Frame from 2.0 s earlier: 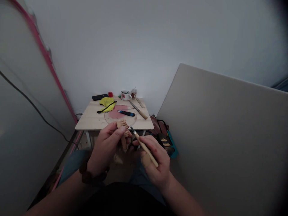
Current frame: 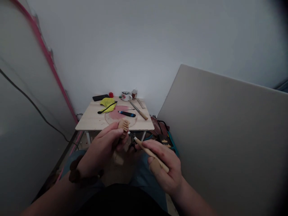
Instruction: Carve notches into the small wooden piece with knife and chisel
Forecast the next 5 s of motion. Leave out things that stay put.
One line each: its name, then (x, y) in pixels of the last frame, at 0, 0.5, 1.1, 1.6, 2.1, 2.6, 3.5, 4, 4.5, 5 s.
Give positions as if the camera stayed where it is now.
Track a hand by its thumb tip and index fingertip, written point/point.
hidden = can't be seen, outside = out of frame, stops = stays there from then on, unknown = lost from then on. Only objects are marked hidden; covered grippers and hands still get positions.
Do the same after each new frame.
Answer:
small wooden-handled chisel: (150, 154) (151, 155) (153, 154) (152, 153) (152, 153) (155, 149) (147, 151) stops
left hand: (124, 129)/(123, 141) (127, 132)/(125, 141) (128, 130)/(125, 139) (131, 134)/(130, 143) (130, 132)/(129, 141) (124, 130)/(124, 142) (124, 139)/(126, 144) (125, 132)/(129, 139) (126, 131)/(127, 138) (123, 128)/(128, 134)
right hand: (148, 159)/(140, 145) (149, 160)/(141, 146) (151, 157)/(143, 144) (150, 157)/(142, 144) (151, 157)/(143, 145) (155, 152)/(147, 142) (144, 154)/(139, 142) (145, 154)/(141, 143) (145, 154)/(138, 145) (147, 152)/(141, 144)

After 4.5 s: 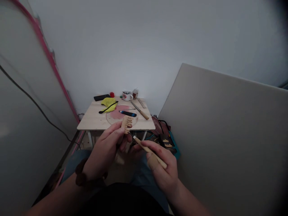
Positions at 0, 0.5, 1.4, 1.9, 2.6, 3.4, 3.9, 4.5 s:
small notched wooden piece: (126, 125) (126, 126) (111, 123) (104, 127) (125, 129) (131, 133) (128, 128) (128, 128)
small wooden-handled chisel: (149, 151) (150, 150) (136, 128) (122, 119) hidden hidden hidden (122, 118)
left hand: (127, 131)/(128, 137) (125, 127)/(129, 134) (117, 123)/(111, 130) (106, 124)/(108, 128) (121, 118)/(122, 118) (121, 121)/(124, 123) (120, 119)/(121, 123) (124, 127)/(125, 130)
right hand: (146, 153)/(139, 144) (149, 152)/(142, 143) (133, 132)/(132, 126) (119, 120)/(120, 116) (123, 132)/(125, 143) (129, 138)/(128, 133) (132, 134)/(126, 131) (131, 133)/(126, 131)

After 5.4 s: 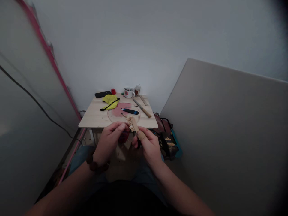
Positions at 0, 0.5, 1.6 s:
small notched wooden piece: (133, 125) (133, 127) (125, 133)
right hand: (137, 130)/(133, 128) (135, 133)/(131, 129) (130, 135)/(127, 134)

